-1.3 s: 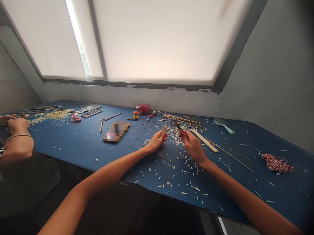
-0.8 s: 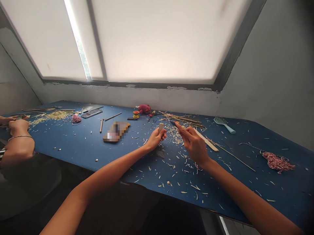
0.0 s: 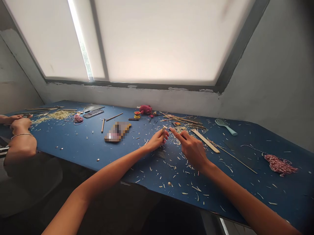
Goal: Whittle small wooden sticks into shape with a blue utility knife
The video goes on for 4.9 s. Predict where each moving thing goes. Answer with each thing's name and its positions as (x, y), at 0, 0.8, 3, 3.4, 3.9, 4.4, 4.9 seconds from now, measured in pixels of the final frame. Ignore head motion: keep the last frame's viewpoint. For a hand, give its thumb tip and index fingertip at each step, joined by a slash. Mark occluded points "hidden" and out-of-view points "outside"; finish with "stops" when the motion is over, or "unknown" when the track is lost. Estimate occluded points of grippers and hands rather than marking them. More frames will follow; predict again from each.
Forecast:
small flat wooden stick: (163, 131) (163, 131) (165, 128) (164, 129) (165, 129) (154, 121) (164, 130)
slim dark craft knife: (176, 134) (176, 135) (175, 133) (174, 134) (176, 134) (181, 126) (175, 134)
left hand: (168, 130)/(168, 136) (168, 130)/(165, 137) (168, 129)/(164, 135) (168, 130)/(165, 136) (167, 129)/(165, 135) (158, 122)/(158, 128) (167, 130)/(163, 136)
right hand: (182, 139)/(172, 129) (182, 141)/(170, 130) (182, 139)/(171, 128) (181, 140)/(170, 129) (181, 140)/(171, 129) (188, 134)/(181, 123) (180, 140)/(171, 129)

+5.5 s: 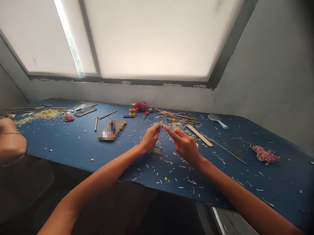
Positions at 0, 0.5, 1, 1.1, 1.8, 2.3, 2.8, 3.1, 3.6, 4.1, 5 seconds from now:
small flat wooden stick: (159, 125) (160, 126) (160, 126) (160, 126) (160, 127) (162, 125) (162, 125) (164, 125) (163, 125) (163, 125) (170, 136)
slim dark craft knife: (169, 131) (169, 131) (170, 131) (170, 131) (174, 123) (175, 124) (174, 126) (175, 126) (174, 125) (171, 126) (179, 135)
left hand: (162, 126)/(159, 133) (162, 127)/(159, 133) (163, 127)/(160, 133) (162, 127)/(160, 133) (166, 127)/(163, 135) (163, 124)/(165, 133) (164, 125)/(164, 134) (164, 126)/(164, 134) (165, 126)/(164, 133) (164, 127)/(163, 133) (171, 136)/(167, 144)
right hand: (175, 137)/(165, 127) (175, 137)/(165, 128) (176, 137)/(165, 127) (176, 136)/(165, 126) (184, 132)/(176, 120) (182, 133)/(174, 122) (181, 135)/(172, 124) (181, 134)/(174, 123) (181, 135)/(173, 123) (178, 134)/(171, 124) (174, 130)/(176, 137)

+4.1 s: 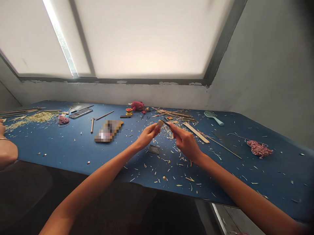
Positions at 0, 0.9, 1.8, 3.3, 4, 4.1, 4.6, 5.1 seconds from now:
small flat wooden stick: (160, 124) (167, 135) (165, 133) (166, 133) (166, 134) (166, 134) (167, 131) (164, 132)
slim dark craft knife: (167, 125) (175, 134) (172, 130) (178, 130) (175, 133) (174, 134) (179, 129) (176, 132)
left hand: (160, 126)/(160, 133) (168, 135)/(164, 143) (164, 133)/(162, 140) (165, 134)/(163, 139) (165, 134)/(163, 141) (165, 135)/(164, 141) (166, 133)/(163, 136) (163, 133)/(162, 138)
right hand: (175, 133)/(168, 123) (171, 129)/(173, 136) (171, 133)/(169, 139) (173, 130)/(174, 137) (171, 134)/(170, 138) (171, 134)/(170, 138) (173, 129)/(171, 134) (171, 134)/(166, 131)

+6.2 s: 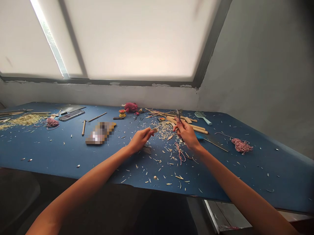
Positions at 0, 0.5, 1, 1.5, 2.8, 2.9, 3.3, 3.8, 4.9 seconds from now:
small flat wooden stick: (154, 131) (154, 130) (154, 130) (155, 132) (153, 131) (153, 131) (150, 130) (148, 127) (149, 131)
slim dark craft knife: (180, 119) (199, 107) (219, 135) (243, 160) hidden hidden hidden hidden hidden
blue utility knife: (197, 136) (197, 136) (197, 136) (197, 136) (176, 130) (174, 130) (173, 129) (167, 129) (160, 133)
right hand: (176, 121)/(172, 119) (194, 111)/(195, 103) (214, 134)/(213, 127) (240, 158)/(240, 142) (178, 132)/(176, 126) (177, 133)/(174, 127) (177, 129)/(174, 127) (172, 134)/(169, 123) (168, 137)/(161, 128)

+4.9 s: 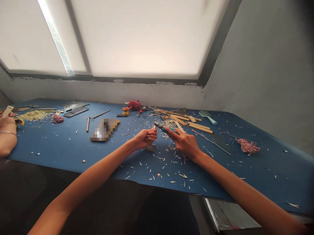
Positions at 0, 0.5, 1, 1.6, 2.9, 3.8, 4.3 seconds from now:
small flat wooden stick: (154, 129) (154, 125) (155, 126) (156, 130) (139, 115) (155, 126) (143, 113)
blue utility knife: (166, 131) (167, 129) (166, 129) (166, 132) (176, 126) (166, 130) (176, 125)
left hand: (155, 129)/(153, 130) (156, 127)/(154, 132) (157, 127)/(155, 133) (158, 130)/(155, 133) (139, 118)/(137, 118) (157, 126)/(155, 134) (147, 118)/(145, 122)
right hand: (172, 136)/(166, 126) (172, 135)/(168, 124) (171, 137)/(166, 126) (172, 138)/(167, 128) (177, 133)/(175, 123) (173, 137)/(168, 127) (177, 133)/(174, 123)

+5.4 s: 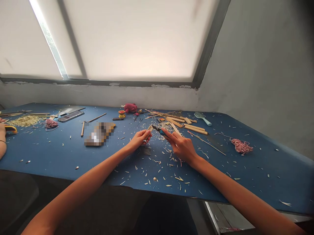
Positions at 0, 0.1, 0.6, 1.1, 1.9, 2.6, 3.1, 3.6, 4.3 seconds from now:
blue utility knife: (162, 133) (162, 132) (160, 134) (161, 135) (175, 127) (160, 134) (171, 129) (161, 134) (160, 136)
right hand: (167, 139)/(163, 128) (167, 140)/(163, 129) (166, 141)/(162, 130) (166, 141)/(162, 130) (178, 132)/(175, 122) (167, 141)/(162, 130) (174, 134)/(171, 124) (169, 139)/(161, 130) (168, 141)/(159, 131)

